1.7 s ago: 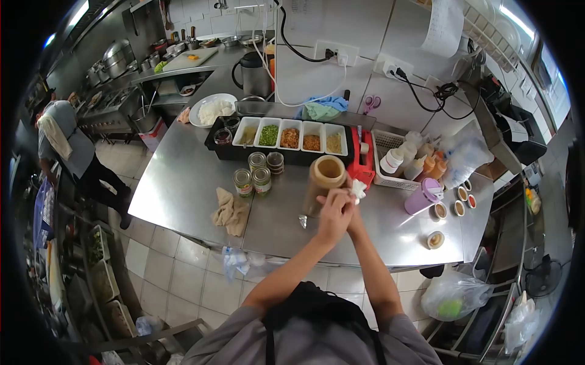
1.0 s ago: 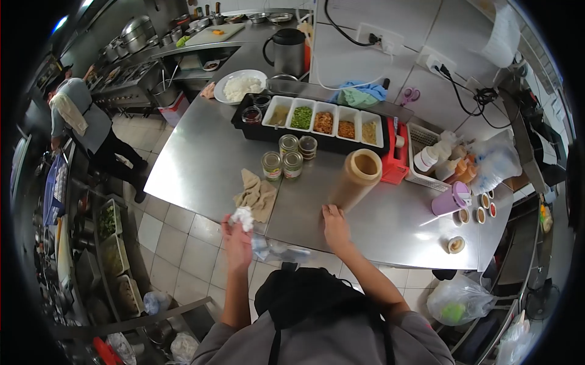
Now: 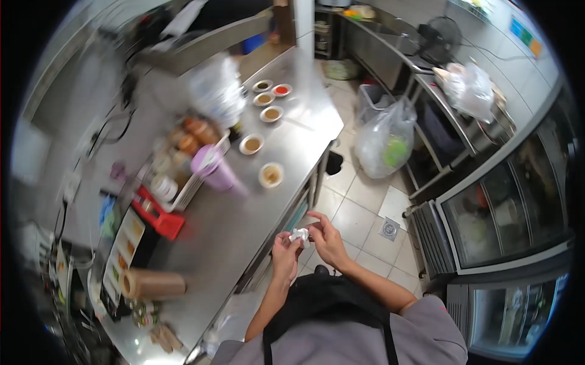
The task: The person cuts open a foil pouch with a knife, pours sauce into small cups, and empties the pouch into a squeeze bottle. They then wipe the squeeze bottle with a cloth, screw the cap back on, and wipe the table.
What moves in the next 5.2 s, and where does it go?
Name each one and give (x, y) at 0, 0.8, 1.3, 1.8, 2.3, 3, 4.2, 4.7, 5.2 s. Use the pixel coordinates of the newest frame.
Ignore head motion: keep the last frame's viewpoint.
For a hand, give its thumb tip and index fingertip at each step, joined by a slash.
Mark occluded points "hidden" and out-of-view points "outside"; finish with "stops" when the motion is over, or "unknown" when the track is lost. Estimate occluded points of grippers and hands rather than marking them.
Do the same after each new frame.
crumpled white tissue: (299, 236) (410, 121) (409, 112) hidden hidden hidden hidden hidden hidden
translucent nozzle cap: (271, 175) (271, 175) (271, 175) (271, 175) (271, 175) (271, 175) (271, 175) (269, 175) (137, 239)
beige cloth: (165, 338) (165, 338) (165, 338) (165, 338) (165, 338) (163, 340) (174, 328) (169, 324) (167, 325)
left hand: (300, 240)/(290, 234) (404, 125)/(399, 119) (389, 106)/(388, 108) (359, 119)/(364, 120) (345, 221)/(332, 226) (264, 358)/(260, 355) (167, 333)/(168, 326) (179, 325)/(177, 325) (156, 296)/(128, 294)
right hand: (312, 229)/(310, 215) (411, 122)/(410, 121) (412, 114)/(413, 115) (369, 92)/(375, 96) (328, 201)/(341, 207) (168, 349)/(163, 352) (177, 335)/(172, 330) (247, 185)/(260, 160) (128, 247)/(129, 236)

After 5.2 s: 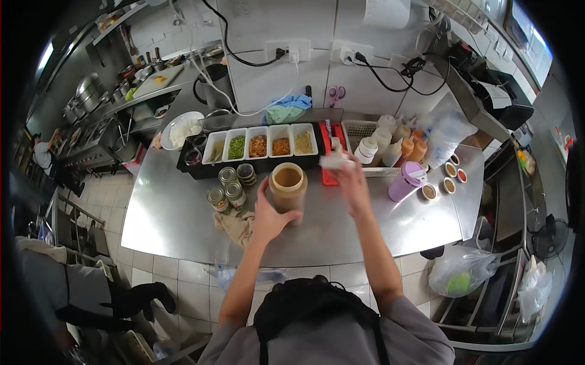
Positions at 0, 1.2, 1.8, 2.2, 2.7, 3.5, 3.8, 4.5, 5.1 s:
large squeeze bottle of brown sauce: (288, 193) (289, 195) (292, 194) (295, 193) (297, 192) (305, 192) (305, 190) (306, 186) (303, 178)
translucent nozzle cap: (335, 161) (289, 172) (292, 175) (294, 172) (297, 171) (307, 168) hidden hidden (306, 164)
beige cloth: (236, 225) (236, 225) (236, 225) (236, 225) (236, 225) (279, 229) (311, 182) (306, 173) (326, 155)
left hand: (302, 212)/(266, 179) (300, 208)/(275, 172) (307, 205)/(279, 173) (311, 207)/(276, 168) (319, 197)/(283, 176) (253, 236)/(250, 235) (290, 155)/(289, 152) (306, 167)/(299, 152) (299, 181)/(292, 152)
right hand: (345, 163)/(342, 154) (275, 179)/(280, 163) (291, 188)/(272, 170) (287, 184)/(294, 159) (284, 184)/(304, 156) (311, 224)/(313, 225) (342, 163)/(339, 154) (321, 164)/(320, 151) (334, 166)/(332, 157)

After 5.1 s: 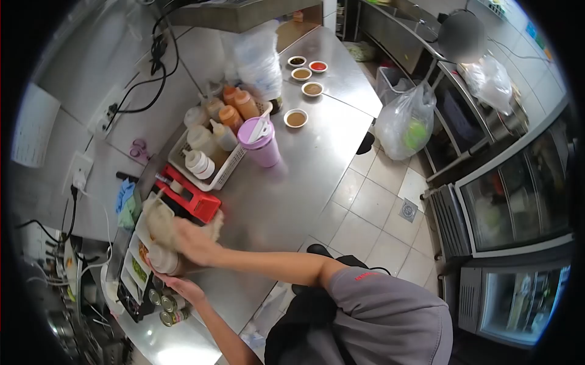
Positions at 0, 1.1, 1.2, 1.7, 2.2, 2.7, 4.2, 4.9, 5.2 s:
large squeeze bottle of brown sauce: (175, 262) (179, 262) (178, 262) (187, 265) (136, 180) (165, 144) hidden hidden hidden
translucent nozzle cap: (161, 257) (160, 262) (161, 262) (153, 275) (103, 194) (149, 133) hidden hidden hidden
beige cloth: (169, 224) (190, 223) (208, 227) (225, 265) (252, 216) stops
purple lidded tumbler: (260, 141) (260, 141) (260, 141) (260, 141) (260, 141) (260, 139) (344, 98) hidden hidden
left hand: (165, 288)/(146, 261) (171, 285)/(145, 267) (182, 267)/(146, 266) (168, 276)/(141, 286) (117, 180)/(95, 205) (167, 129)/(136, 136) (348, 149)/(337, 144) (348, 147)/(339, 146) (348, 149)/(340, 142)
right hand: (175, 235)/(169, 226) (197, 241)/(192, 242) (198, 240)/(197, 242) (207, 234)/(202, 248) (288, 156)/(289, 152) (263, 155)/(273, 114) (348, 99)/(354, 87) (339, 111)/(337, 103) (349, 111)/(347, 107)

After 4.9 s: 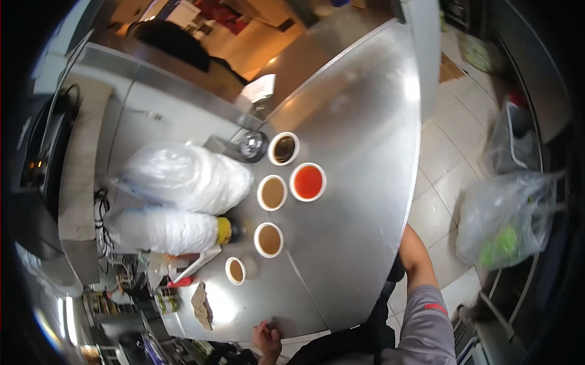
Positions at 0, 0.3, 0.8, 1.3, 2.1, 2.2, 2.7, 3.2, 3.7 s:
beige cloth: (202, 306) (202, 306) (202, 306) (218, 305) (188, 309) (182, 310) stops
squeeze bottle of pale yellow sauce: (167, 256) (167, 256) (167, 256) (167, 256) (167, 256) (167, 256) (167, 256) (165, 256) (130, 273)
left hand: (275, 329)/(266, 322) (277, 328)/(267, 322) (225, 318)/(218, 312) (227, 303)/(225, 293) (192, 310)/(191, 306) (184, 308)/(183, 304) (169, 291)/(152, 286) (165, 273)/(153, 267) (167, 275)/(151, 269)
right hand: (382, 210)/(389, 191) (400, 213)/(407, 199) (414, 189)/(411, 182) (304, 326)/(309, 309) (215, 316)/(217, 307) (211, 320)/(213, 311) (159, 266)/(150, 249) (159, 269)/(151, 251) (120, 282)/(113, 268)

